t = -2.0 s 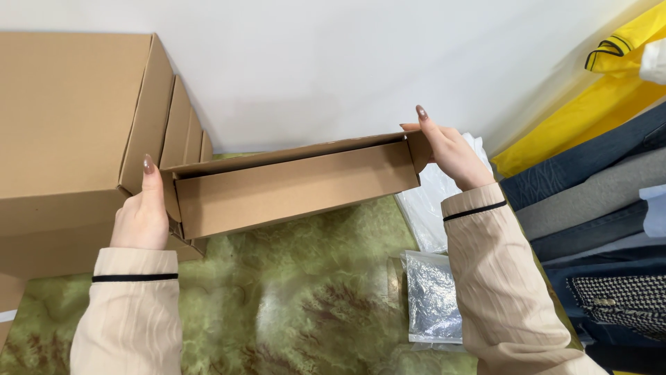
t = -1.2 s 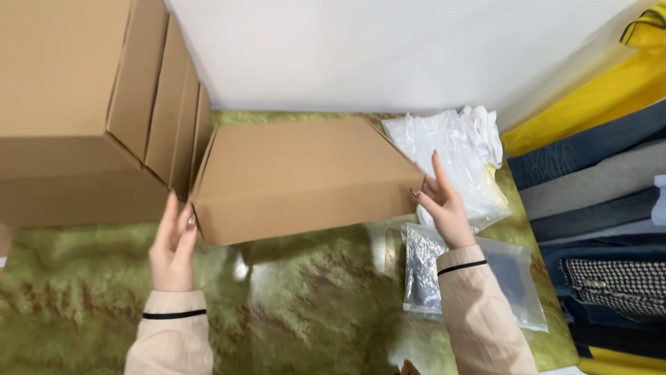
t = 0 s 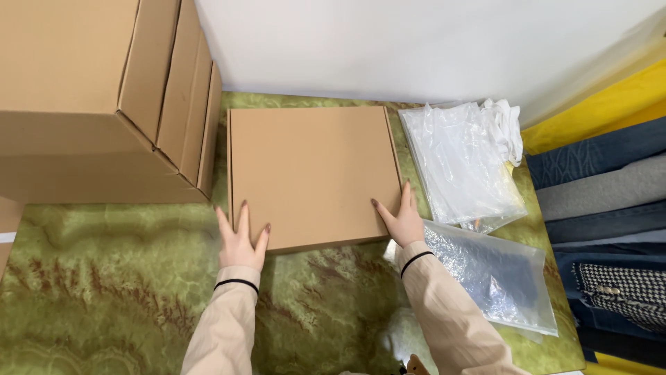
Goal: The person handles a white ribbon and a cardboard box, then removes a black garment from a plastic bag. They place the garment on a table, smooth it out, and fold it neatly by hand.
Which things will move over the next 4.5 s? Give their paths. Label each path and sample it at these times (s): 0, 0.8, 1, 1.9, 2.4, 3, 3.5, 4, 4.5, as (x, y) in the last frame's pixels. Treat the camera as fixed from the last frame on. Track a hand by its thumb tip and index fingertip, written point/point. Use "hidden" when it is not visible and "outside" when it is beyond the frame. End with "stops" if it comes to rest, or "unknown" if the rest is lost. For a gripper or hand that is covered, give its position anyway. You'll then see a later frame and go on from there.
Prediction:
flat brown cardboard box: (312, 177) (323, 209) (326, 228) (333, 274) (119, 201) outside outside (66, 7) (66, 7)
left hand: (268, 228)/(245, 202) (247, 268)/(231, 246) (243, 316)/(226, 291) outside unknown
right hand: (371, 202)/(407, 179) (399, 285)/(417, 250) (414, 342)/(426, 299) outside unknown

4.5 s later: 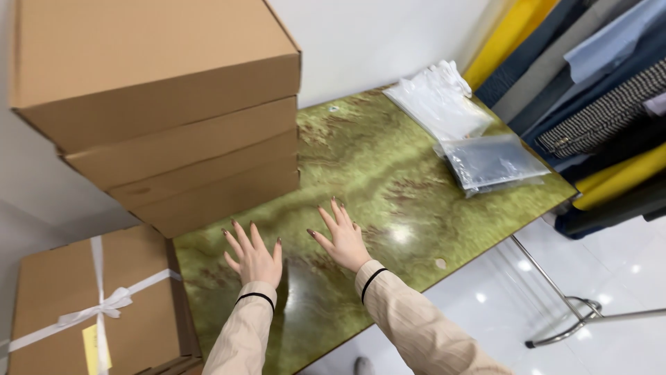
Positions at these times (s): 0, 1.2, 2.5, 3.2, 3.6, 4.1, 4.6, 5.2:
clear plastic zip bag: (491, 162) (491, 162) (487, 173) (391, 168) (387, 156) (397, 160) (397, 157) (397, 150)
black garment: (491, 162) (491, 162) (487, 179) (415, 147) (409, 133) stops
left hand: (279, 242)/(252, 226) (495, 190)/(492, 170) (478, 184)/(480, 176) (386, 206)/(380, 210) (384, 197)/(388, 203) (391, 210)/(392, 218) (385, 219)/(367, 209) (394, 166)/(399, 150)
right hand: (312, 233)/(319, 209) (535, 179)/(548, 168) (511, 176)/(512, 179) (409, 95)/(408, 93) (387, 168)/(385, 165) (386, 196)/(389, 197) (406, 166)/(414, 166) (423, 163)/(431, 162)

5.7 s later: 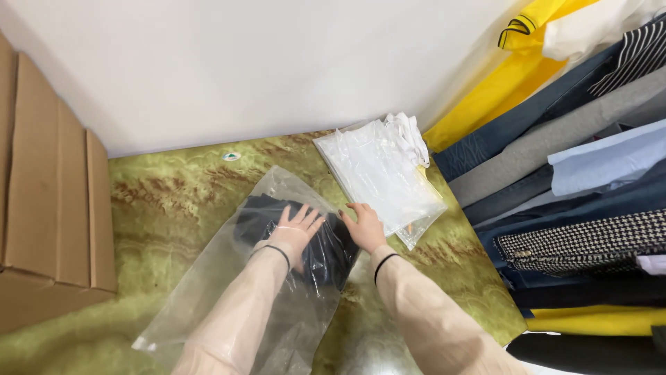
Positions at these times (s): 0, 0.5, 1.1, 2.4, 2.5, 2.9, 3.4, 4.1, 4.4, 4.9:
clear plastic zip bag: (260, 271) (241, 275) (260, 301) (281, 290) (282, 296) (290, 325) (287, 321) (289, 296) (288, 295) (291, 304)
black garment: (297, 237) (289, 248) (232, 363) outside outside stops
left hand: (297, 275)/(322, 218) (299, 274)/(317, 223) outside/(227, 335) outside (148, 365)/(97, 361) (188, 316)/(153, 315) (175, 296)/(169, 298) (215, 315)/(195, 292) (232, 343)/(210, 316) (234, 348)/(212, 322)
right hand: (341, 215)/(347, 207) (330, 219)/(332, 221) (326, 220)/(332, 229) (365, 221)/(368, 228) (373, 228)/(376, 235) (390, 255)/(395, 267) (339, 226)/(344, 227) (392, 262)/(393, 260) (385, 293)/(393, 300) (393, 308)/(397, 313)

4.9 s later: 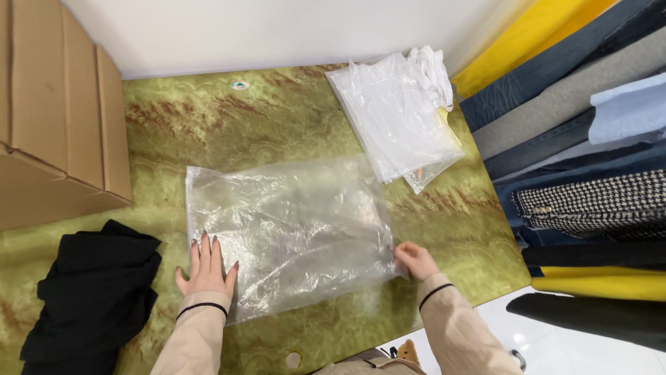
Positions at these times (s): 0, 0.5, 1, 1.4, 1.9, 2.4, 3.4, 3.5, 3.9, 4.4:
clear plastic zip bag: (291, 234) (302, 243) (298, 239) (297, 240) (297, 235) (294, 229) (309, 236) (307, 240) (261, 252) (248, 263)
left hand: (235, 265)/(216, 240) (215, 242)/(210, 230) (198, 186)/(187, 182) (203, 193)/(199, 192) (190, 184)/(177, 181) (314, 253)/(300, 223) (279, 276)/(261, 249) (280, 276)/(262, 250) (223, 263)/(221, 248) (217, 272)/(186, 258)
right hand: (394, 251)/(397, 256) (411, 214)/(414, 214) (368, 154)/(378, 154) (367, 152)/(371, 157) (372, 148)/(374, 150) (397, 223)/(406, 224) (417, 220)/(419, 226) (395, 222)/(398, 227) (237, 321)/(249, 319) (247, 282)/(249, 252)

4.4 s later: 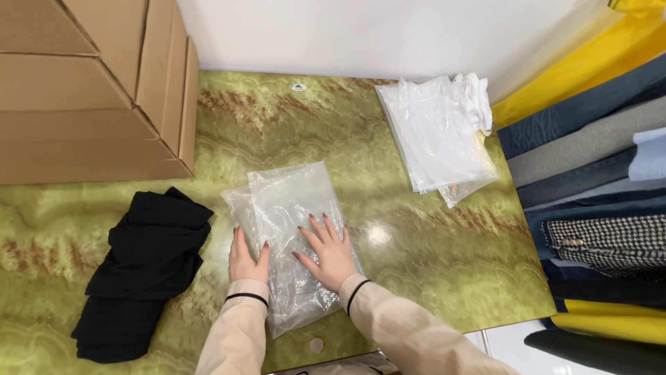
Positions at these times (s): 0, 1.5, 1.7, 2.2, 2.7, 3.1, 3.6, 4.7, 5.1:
clear plastic zip bag: (295, 240) (437, 134) (438, 129) (430, 127) (433, 118) (419, 122) (414, 124) (418, 126) (419, 128)
pile of translucent plastic bags: (435, 135) (435, 135) (435, 134) (426, 135) (431, 124) (421, 130) stops
left hand: (264, 245)/(238, 228) (413, 129)/(396, 122) (434, 141)/(404, 123) (421, 143)/(397, 124) (427, 138)/(419, 116) (422, 139)/(416, 118) (418, 144)/(412, 123) (414, 119)/(406, 98) (414, 163)/(404, 141)
right hand: (296, 254)/(299, 229) (484, 118)/(497, 103) (482, 132)/(495, 128) (466, 140)/(473, 145) (463, 113)/(480, 96) (430, 109)/(439, 92) (425, 117)/(431, 100) (427, 140)/(436, 120) (426, 142)/(432, 123)

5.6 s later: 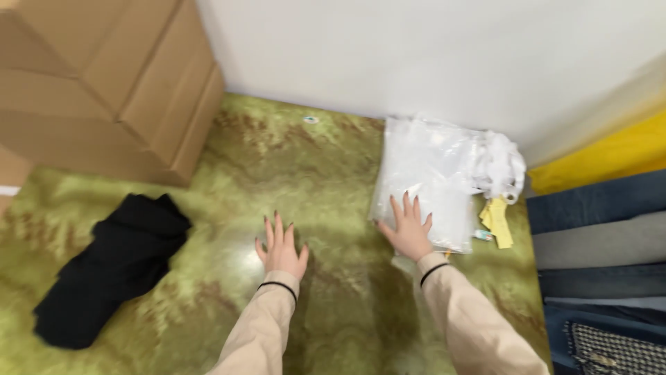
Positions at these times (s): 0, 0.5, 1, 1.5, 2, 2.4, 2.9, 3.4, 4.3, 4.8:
black garment: (112, 266) (98, 261) (187, 274) (215, 269) (250, 266) (271, 266) (216, 270) (153, 257) (144, 260) (154, 261)
left hand: (306, 246)/(292, 226) (129, 268)/(76, 246) (190, 269)/(193, 262) (199, 275)/(202, 272) (236, 276)/(227, 271) (214, 278)/(210, 271) (162, 283)/(159, 282) (60, 284)/(39, 279) (244, 305)/(250, 290) (197, 274)/(190, 247)
right hand: (380, 224)/(391, 198) (216, 274)/(231, 245) (181, 277)/(222, 247) (211, 286)/(246, 233) (258, 277)/(296, 234) (331, 275)/(358, 259) (221, 304)/(265, 252) (291, 280)/(320, 262) (253, 254)/(278, 248) (186, 299)/(206, 248)

